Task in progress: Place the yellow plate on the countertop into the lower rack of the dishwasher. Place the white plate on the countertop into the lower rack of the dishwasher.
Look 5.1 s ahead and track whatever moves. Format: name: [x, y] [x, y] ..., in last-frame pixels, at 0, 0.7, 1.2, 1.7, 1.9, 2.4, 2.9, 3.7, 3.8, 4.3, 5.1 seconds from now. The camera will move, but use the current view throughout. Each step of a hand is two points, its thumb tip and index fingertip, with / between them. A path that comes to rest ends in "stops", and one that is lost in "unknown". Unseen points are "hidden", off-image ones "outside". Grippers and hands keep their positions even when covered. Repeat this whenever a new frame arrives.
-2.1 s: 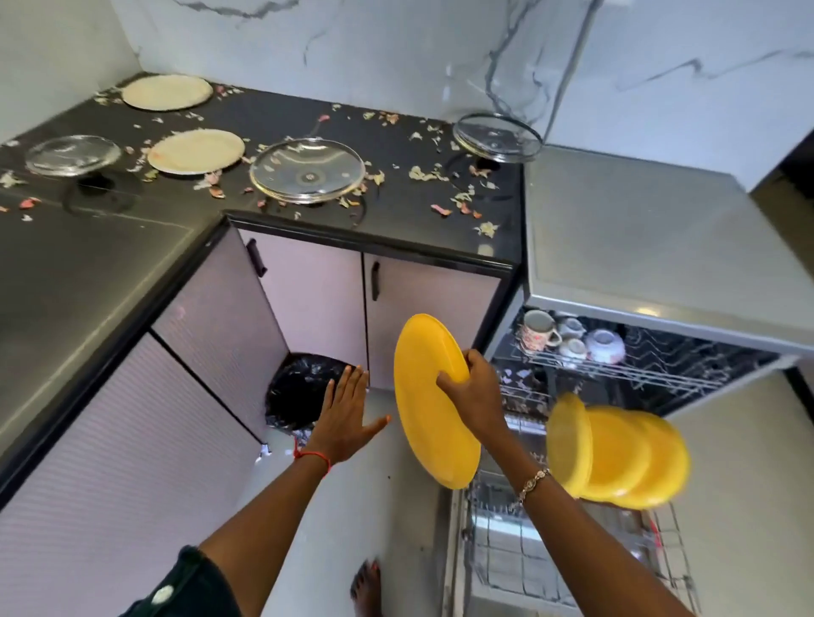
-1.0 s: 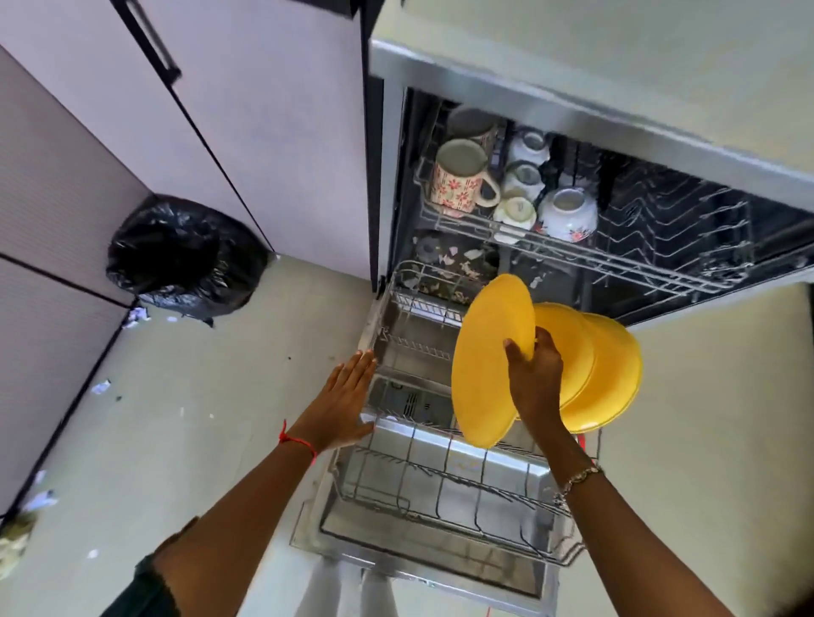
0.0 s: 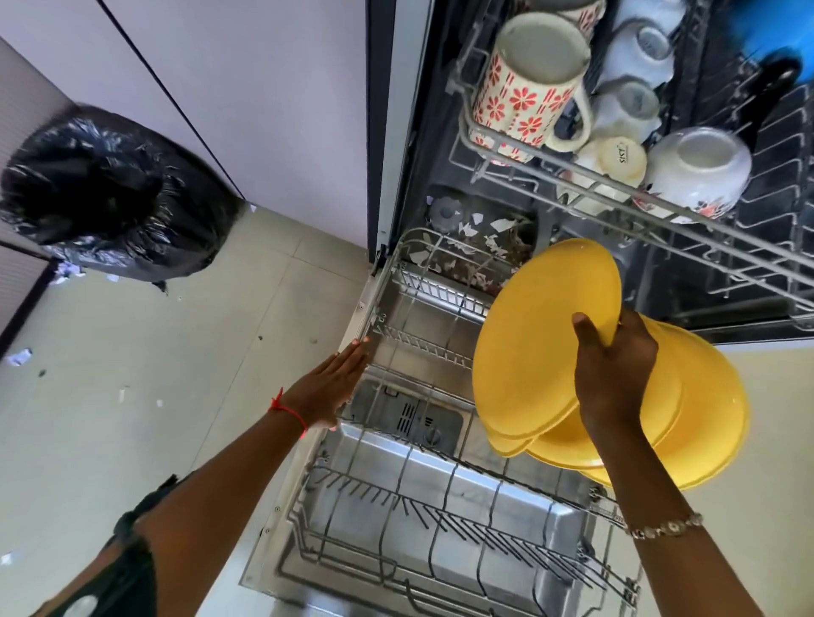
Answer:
yellow plate: [544, 337] [535, 333] [515, 342] stops
left hand: [342, 417]/[366, 345] [343, 421]/[366, 345] [343, 420]/[366, 344] [343, 418]/[366, 345] [351, 413]/[367, 345] [361, 414]/[366, 333] [299, 512]/[296, 342] unknown
right hand: [579, 311]/[586, 320] [568, 301]/[580, 298] [537, 302]/[563, 287] [523, 313]/[570, 280] [522, 329]/[565, 297] [504, 370]/[533, 332] [415, 496]/[439, 429] unknown

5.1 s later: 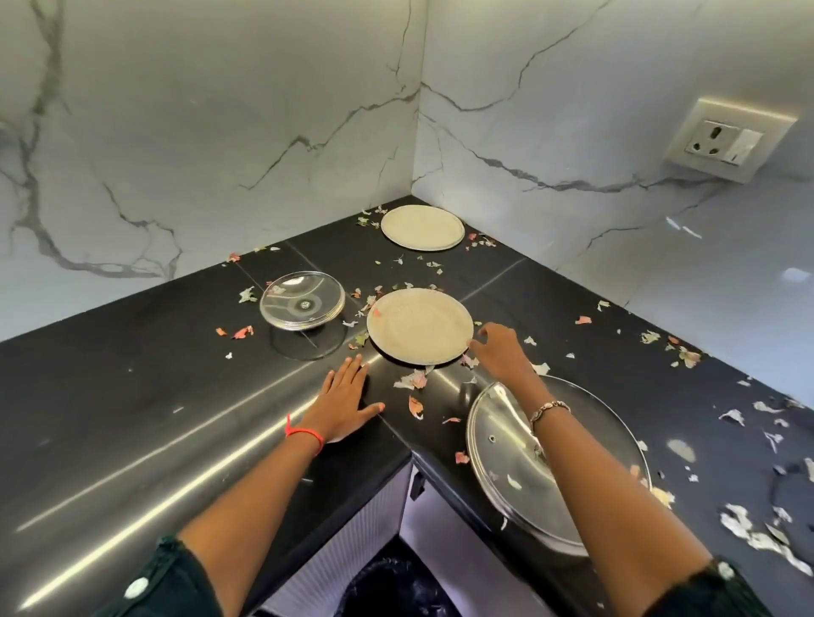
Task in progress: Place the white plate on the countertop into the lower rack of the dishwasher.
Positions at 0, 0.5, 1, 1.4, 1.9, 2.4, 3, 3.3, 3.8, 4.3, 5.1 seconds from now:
off-white plate: [420, 326] [421, 326] [430, 320] [460, 304] [505, 303] [519, 375] outside outside outside hidden outside
left hand: [382, 400]/[364, 358] [387, 387]/[364, 345] [387, 387]/[364, 346] [390, 385]/[364, 346] [383, 401]/[362, 366] [407, 442]/[390, 384] outside/[418, 606] outside outside outside outside
right hand: [473, 341]/[478, 342] [468, 335]/[473, 330] [478, 324]/[478, 322] [501, 294]/[505, 288] [543, 286]/[547, 276] [595, 373]/[588, 366] outside outside outside unknown

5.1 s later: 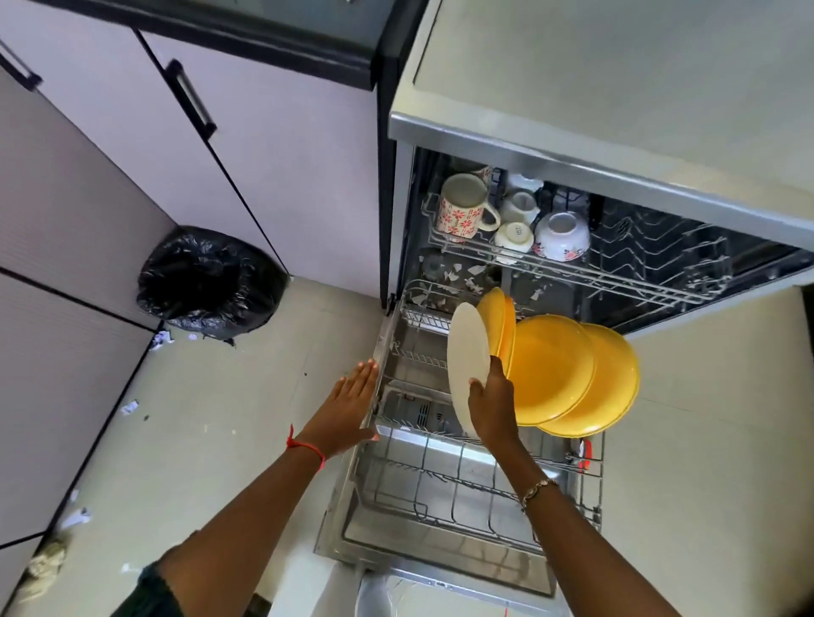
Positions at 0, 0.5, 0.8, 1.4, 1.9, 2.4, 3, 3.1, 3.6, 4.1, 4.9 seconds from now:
off-white plate: [468, 366] [456, 336] [452, 333] [450, 332] [449, 332] [442, 331] [444, 323] [444, 323] [444, 323] hidden hidden
left hand: [381, 426]/[371, 359] [378, 389]/[393, 353] [380, 385]/[396, 351] [375, 387]/[389, 353] [378, 388]/[390, 356] [385, 382]/[397, 343] [397, 374]/[397, 330] [397, 373]/[395, 328] [357, 347]/[343, 285] [117, 202]/[69, 106] outside
right hand: [474, 376]/[488, 351] [466, 345]/[481, 326] [461, 342]/[473, 325] [457, 341]/[468, 328] [453, 338]/[464, 335] [440, 343]/[459, 335] [430, 355]/[441, 341] [427, 356]/[438, 342] [388, 337]/[399, 320] [181, 206]/[209, 164] outside

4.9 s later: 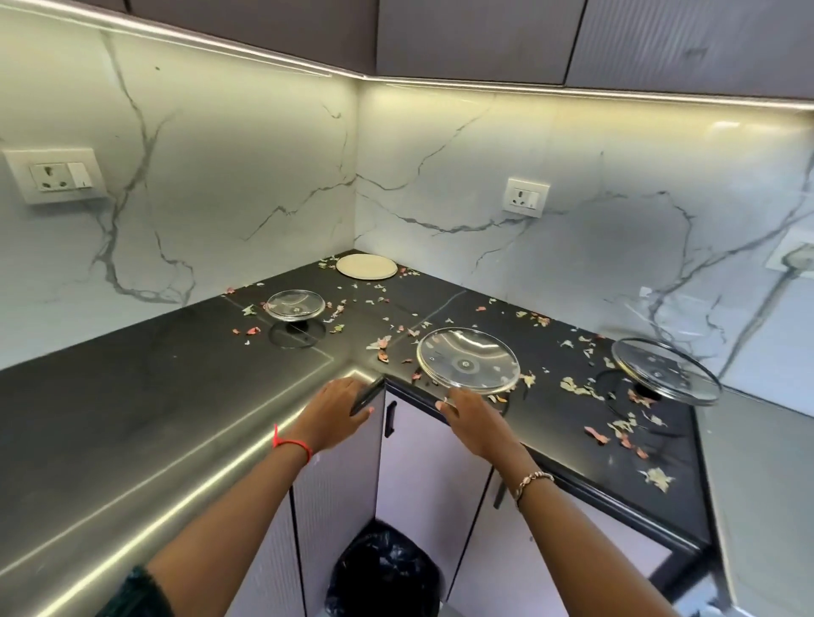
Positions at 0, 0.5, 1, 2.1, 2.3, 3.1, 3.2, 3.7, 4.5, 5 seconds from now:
off-white plate: [366, 266] [366, 266] [366, 266] [366, 266] [367, 266] [383, 275] [391, 278] [434, 289] [475, 338] [502, 450]
left hand: [373, 404]/[370, 385] [355, 343]/[357, 346] [364, 318]/[364, 316] [371, 294]/[356, 283] [371, 296]/[356, 284] [370, 296]/[354, 284] [371, 295]/[354, 283] [385, 304]/[373, 289] [415, 347]/[402, 321] [422, 451]/[412, 415]
right hand: [441, 401]/[446, 409] [431, 305]/[436, 319] [421, 281]/[427, 290] [385, 273]/[395, 279] [385, 275]/[395, 276] [400, 278]/[405, 278] [409, 281]/[414, 281] [460, 291]/[462, 293] [510, 347]/[510, 347] [552, 474]/[554, 465]

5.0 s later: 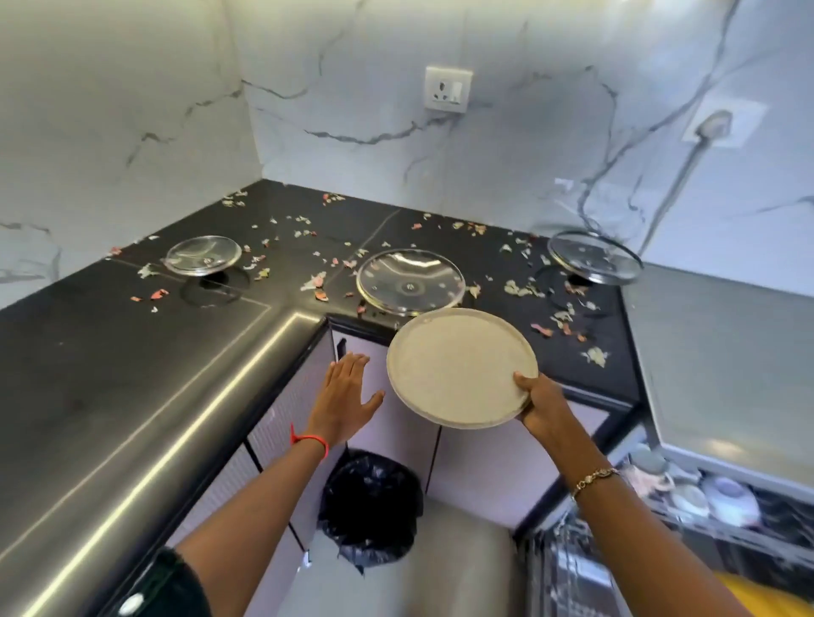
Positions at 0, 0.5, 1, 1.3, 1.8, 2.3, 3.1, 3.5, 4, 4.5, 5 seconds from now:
off-white plate: [462, 368] [568, 515] outside outside outside [627, 609] [634, 596] [621, 597] [619, 587] [625, 590] [625, 590]
left hand: [382, 387]/[365, 353] [477, 508]/[463, 460] outside/[580, 599] outside outside [618, 607]/[583, 574] outside outside outside outside/[587, 610] outside/[622, 610]
right hand: [511, 380]/[512, 370] [630, 540]/[628, 523] outside outside outside outside [638, 610]/[638, 603] [623, 599]/[624, 598] [615, 593]/[620, 590] outside/[642, 613] outside

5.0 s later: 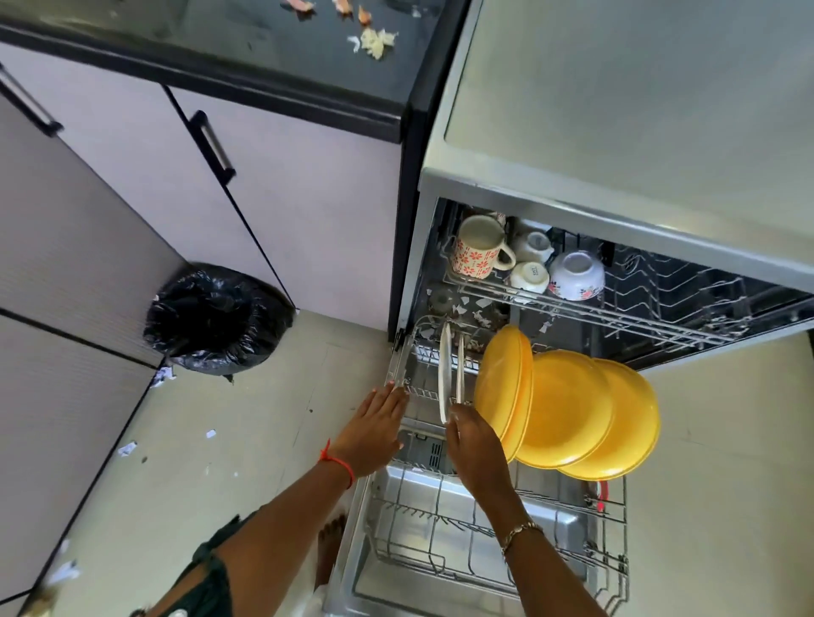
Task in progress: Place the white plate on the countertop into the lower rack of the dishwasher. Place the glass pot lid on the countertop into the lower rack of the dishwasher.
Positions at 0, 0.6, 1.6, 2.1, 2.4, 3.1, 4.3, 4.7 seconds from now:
large glass pot lid: outside outside outside outside outside outside outside [134, 320]
left hand: [405, 430]/[406, 383] [334, 476]/[347, 418] outside outside outside outside outside outside
right hand: [450, 415]/[448, 402] [417, 442]/[411, 452] [40, 233]/[34, 259] outside outside outside [96, 83]/[80, 51] [243, 357]/[255, 320]

